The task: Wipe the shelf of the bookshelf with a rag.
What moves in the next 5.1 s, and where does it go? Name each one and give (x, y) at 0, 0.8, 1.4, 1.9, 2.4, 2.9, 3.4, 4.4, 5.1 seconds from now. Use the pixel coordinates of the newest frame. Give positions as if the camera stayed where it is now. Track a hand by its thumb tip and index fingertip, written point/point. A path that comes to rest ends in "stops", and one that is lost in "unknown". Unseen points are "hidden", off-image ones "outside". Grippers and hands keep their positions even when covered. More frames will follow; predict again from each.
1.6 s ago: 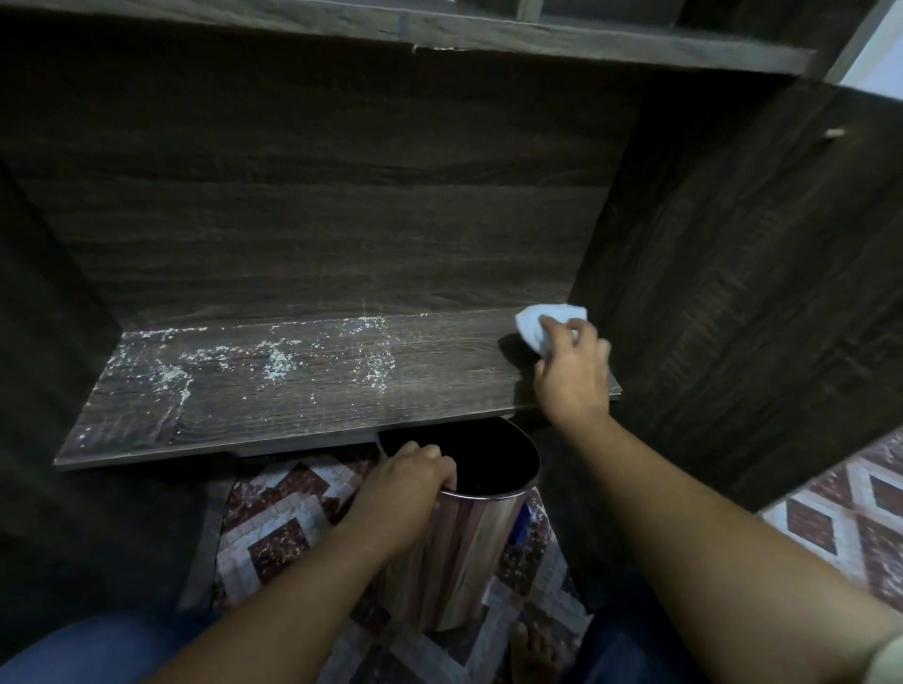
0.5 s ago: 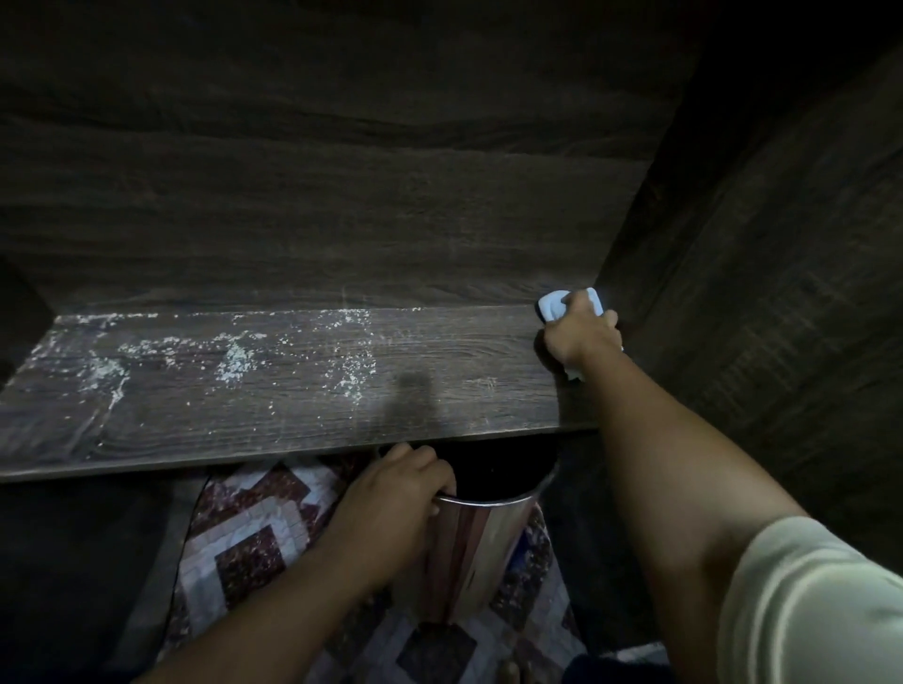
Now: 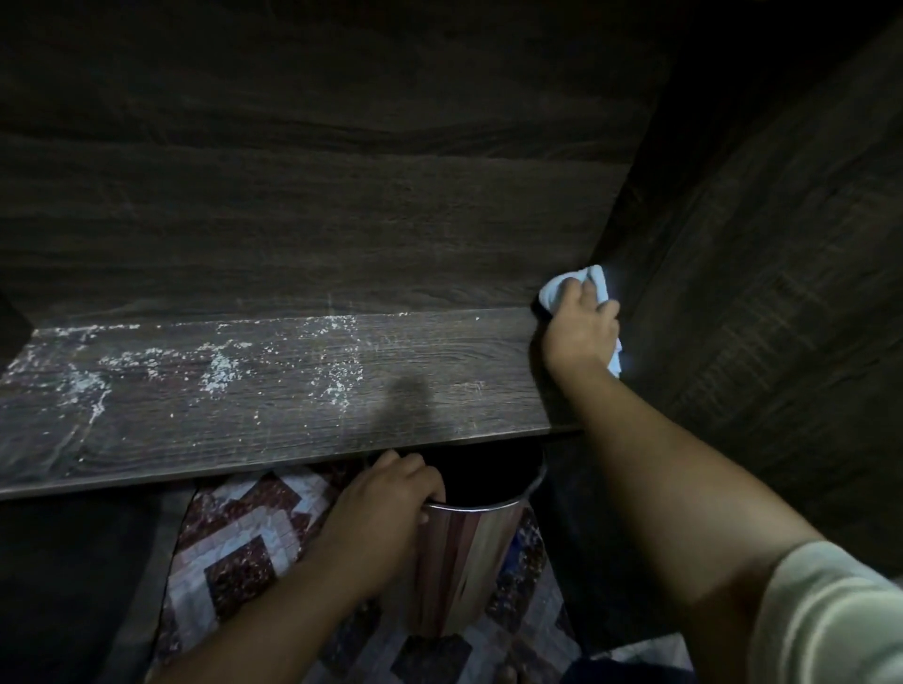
light blue rag: (580, 293) (560, 304) (421, 316) (421, 302) (424, 265) (399, 320) (409, 292) (407, 320) (477, 318)
wood-patterned trash bin: (454, 529) (433, 531) (421, 529) (408, 531) (406, 531) (407, 536) (402, 531) (402, 534) (386, 559)
left hand: (415, 523)/(436, 508) (391, 534)/(414, 511) (381, 536)/(405, 512) (375, 534)/(396, 514) (373, 526)/(394, 510) (376, 529)/(395, 515) (376, 511)/(400, 499) (371, 524)/(392, 508) (350, 568)/(369, 544)
right hand: (567, 319)/(571, 287) (546, 323)/(559, 300) (441, 327)/(438, 301) (440, 323)/(412, 291) (458, 292)/(434, 252) (423, 329)/(407, 312) (441, 310)/(418, 283) (435, 332)/(400, 307) (489, 341)/(487, 302)

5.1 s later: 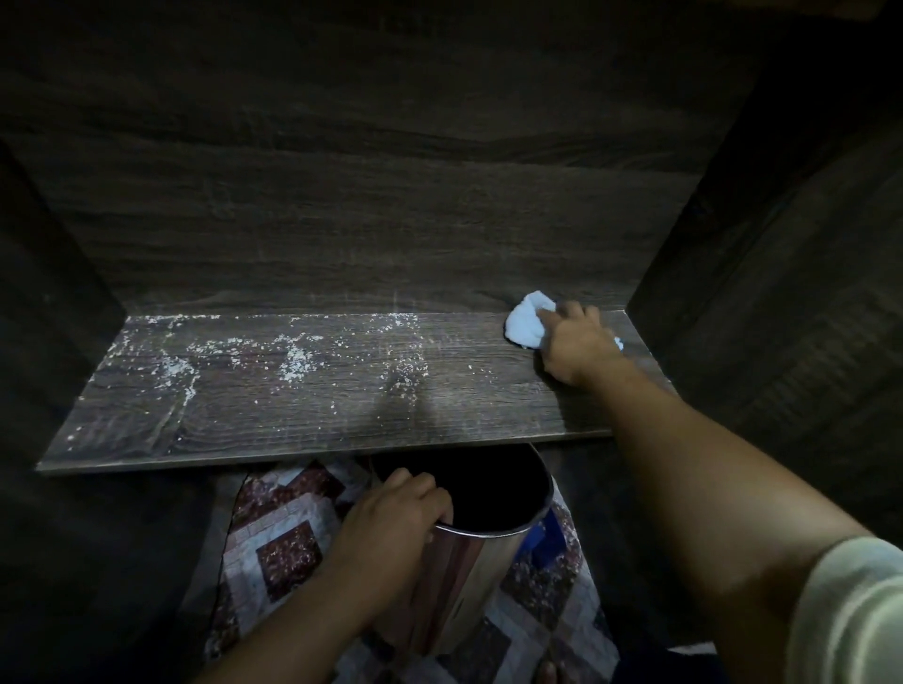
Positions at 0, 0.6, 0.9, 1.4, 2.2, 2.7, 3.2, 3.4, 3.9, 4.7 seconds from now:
light blue rag: (535, 320) (477, 352) (464, 395) (496, 378) (464, 418) (452, 412) (431, 282) (435, 272) (414, 308) (429, 365)
wood-patterned trash bin: (457, 547) (452, 555) (448, 567) (457, 569) (443, 566) (437, 561) (426, 550) (416, 545) (410, 552) (411, 559)
left hand: (421, 553)/(443, 532) (413, 553)/(433, 538) (406, 559)/(427, 547) (412, 554)/(431, 549) (402, 550)/(424, 541) (399, 547)/(420, 538) (385, 536)/(404, 525) (374, 543)/(396, 528) (369, 547)/(389, 535) (376, 536)/(396, 525)
right hand: (547, 343)/(544, 305) (503, 374)/(474, 341) (495, 415)/(460, 379) (520, 397)/(509, 357) (494, 447)/(485, 408) (495, 437)/(478, 397) (456, 316)/(436, 269) (448, 306)/(423, 268) (441, 328)/(406, 304) (456, 388)/(431, 364)

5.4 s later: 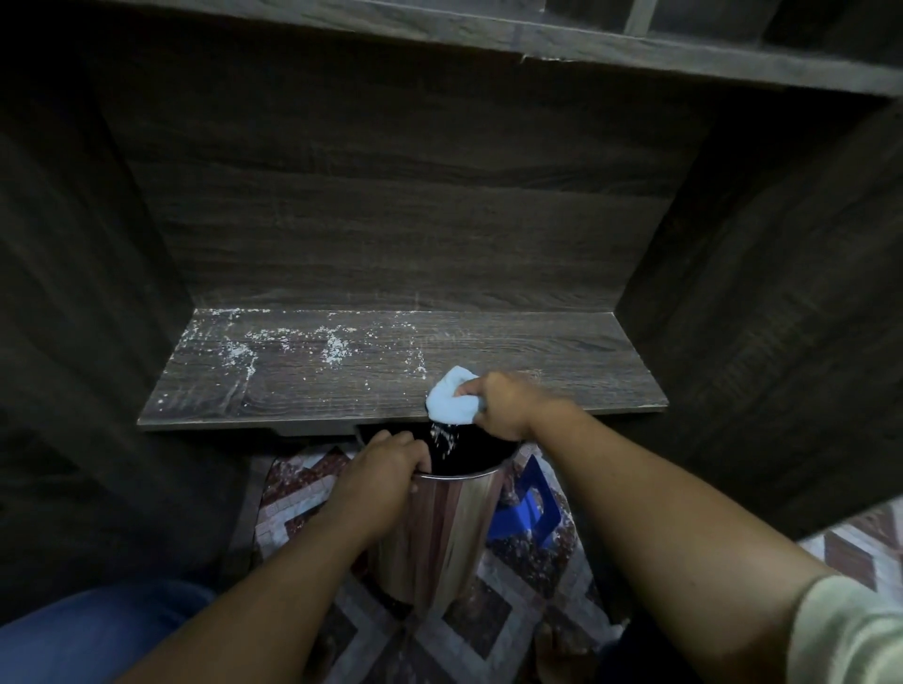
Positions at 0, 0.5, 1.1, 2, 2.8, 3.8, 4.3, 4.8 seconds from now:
light blue rag: (453, 396) (451, 363) (440, 370) (442, 409) (512, 357) (471, 306) (440, 291) (460, 281)
wood-patterned trash bin: (437, 508) (436, 508) (438, 517) (432, 517) (445, 506) (440, 502) (435, 483) (436, 486)
left hand: (408, 482)/(426, 478) (411, 479)/(427, 472) (411, 491)/(425, 479) (410, 482)/(425, 476) (418, 474)/(436, 467) (416, 471)/(433, 462) (410, 464)/(425, 453) (411, 463)/(427, 454)
right hand: (480, 411)/(453, 390) (475, 379)/(460, 354) (469, 395)/(452, 365) (478, 421)/(461, 403) (500, 385)/(502, 356) (483, 338)/(466, 309) (440, 319)/(410, 299) (468, 317)/(452, 297)

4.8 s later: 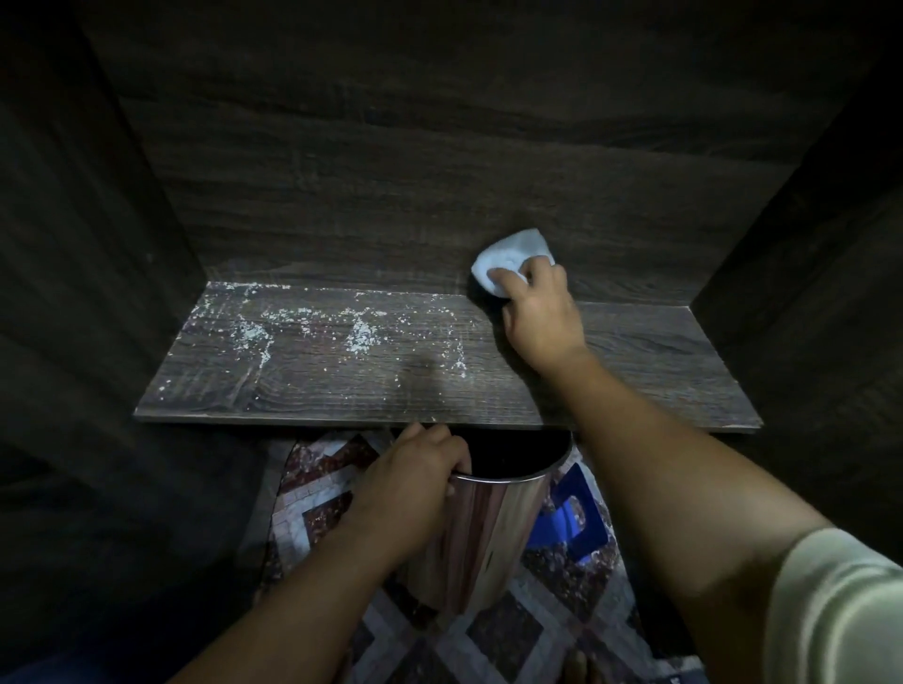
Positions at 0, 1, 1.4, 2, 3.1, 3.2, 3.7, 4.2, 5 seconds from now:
light blue rag: (512, 261) (496, 322) (525, 310) (506, 400) (533, 388) (524, 425) (550, 369) (538, 367) (554, 379)
wood-patterned trash bin: (476, 512) (475, 517) (472, 527) (477, 553) (482, 569) (485, 565) (508, 536) (489, 496) (495, 499)
left hand: (446, 480)/(466, 471) (444, 490)/(466, 479) (444, 492)/(464, 486) (448, 517)/(466, 507) (450, 535)/(471, 525) (453, 536)/(473, 526) (461, 530)/(479, 529) (458, 546)/(461, 534) (503, 407)/(508, 376)
right hand: (519, 305)/(501, 281) (522, 337)/(487, 332) (551, 336)/(522, 302) (528, 429)/(485, 398) (560, 438)/(539, 400) (554, 457)/(532, 428) (584, 412)/(557, 383) (568, 433)/(535, 372) (538, 553)/(526, 515)

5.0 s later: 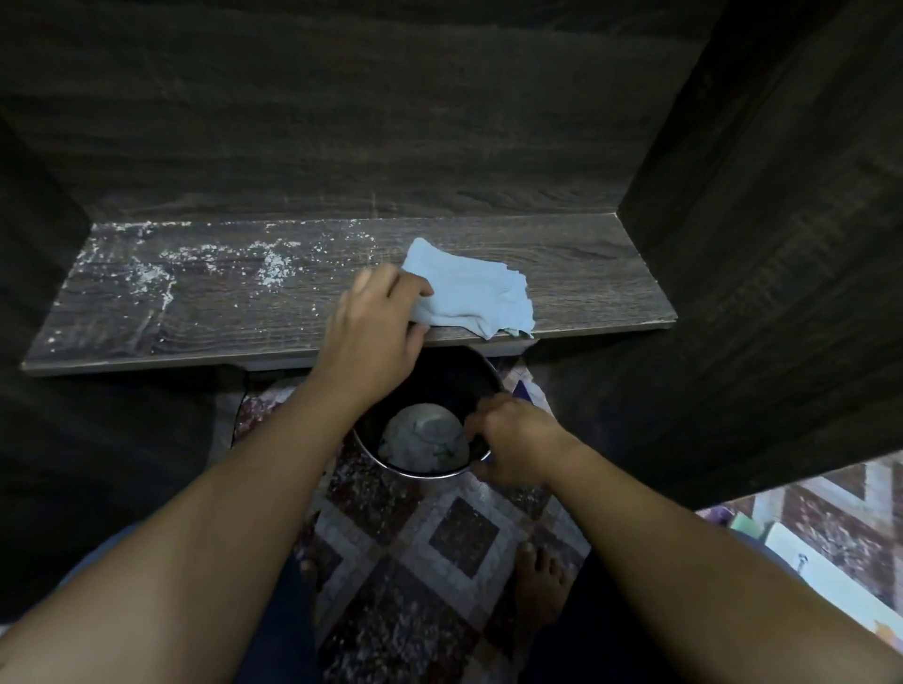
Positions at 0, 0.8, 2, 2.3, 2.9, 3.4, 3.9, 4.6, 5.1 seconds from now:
light blue rag: (468, 290) (462, 288) (491, 279) (425, 225) (367, 179) (383, 200) (392, 214) (401, 263) (408, 298)
wood-patterned trash bin: (429, 416) (424, 424) (431, 429) (416, 420) (386, 419) (398, 414) (397, 424) (397, 438) (396, 456)
left hand: (420, 324)/(422, 292) (426, 307)/(416, 279) (465, 285)/(467, 247) (403, 239)/(388, 202) (326, 228)/(323, 202) (335, 235)/(334, 215) (336, 239)/(373, 199) (341, 284)/(379, 250) (338, 320)/(386, 282)
right hand: (471, 459)/(461, 428) (463, 468)/(453, 452) (463, 418)/(450, 410) (443, 403)/(429, 394) (417, 396)/(407, 391) (424, 396)/(406, 386) (421, 412)/(407, 404) (422, 420)/(404, 414) (426, 440)/(410, 437)

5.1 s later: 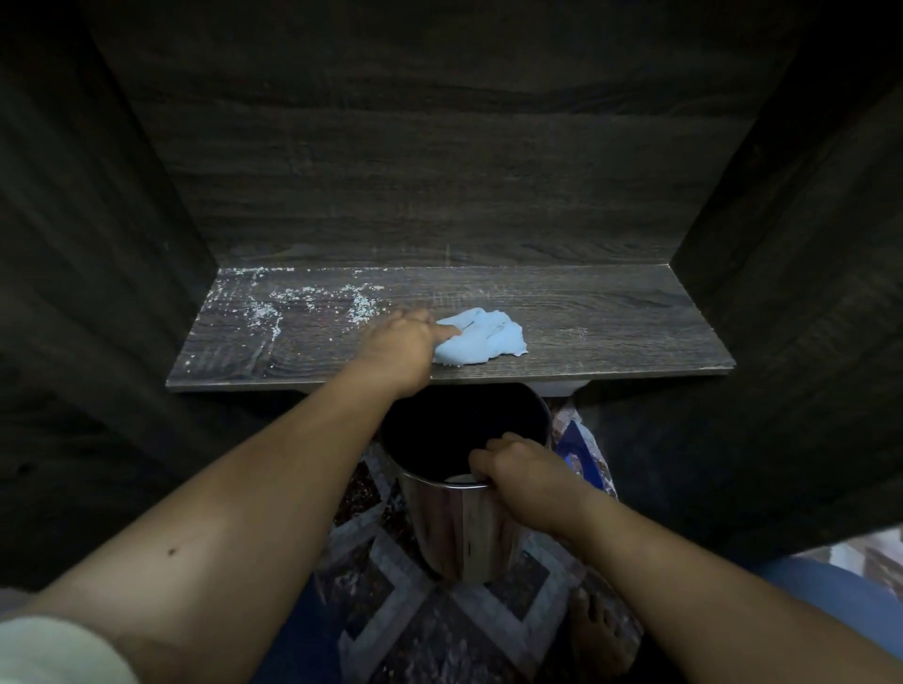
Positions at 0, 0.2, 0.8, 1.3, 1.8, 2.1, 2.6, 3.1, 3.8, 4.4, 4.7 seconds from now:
light blue rag: (478, 337) (480, 343) (483, 360) (472, 280) (485, 336) (484, 362) (473, 333) (432, 307) (393, 323) (454, 315) (453, 332)
wood-patterned trash bin: (464, 481) (464, 486) (461, 488) (469, 483) (482, 483) (471, 501) (474, 484) (454, 486) (446, 469) (461, 478) (464, 475)
left hand: (417, 354)/(459, 322) (417, 363)/(461, 327) (415, 375)/(464, 347) (428, 313)/(443, 275) (447, 362)/(466, 332) (444, 383)/(464, 354) (436, 362)/(449, 327) (387, 332)/(397, 291) (364, 355)/(367, 322) (425, 345)/(423, 316) (423, 362)/(429, 325)
right hand: (493, 468)/(477, 465) (494, 472)/(478, 470) (490, 473)/(472, 469) (497, 467)/(481, 465) (508, 467)/(490, 460) (506, 483)/(483, 476) (506, 466)/(480, 457) (492, 519)/(465, 497) (476, 487)/(440, 458) (481, 485)/(453, 460) (485, 481)/(454, 456)

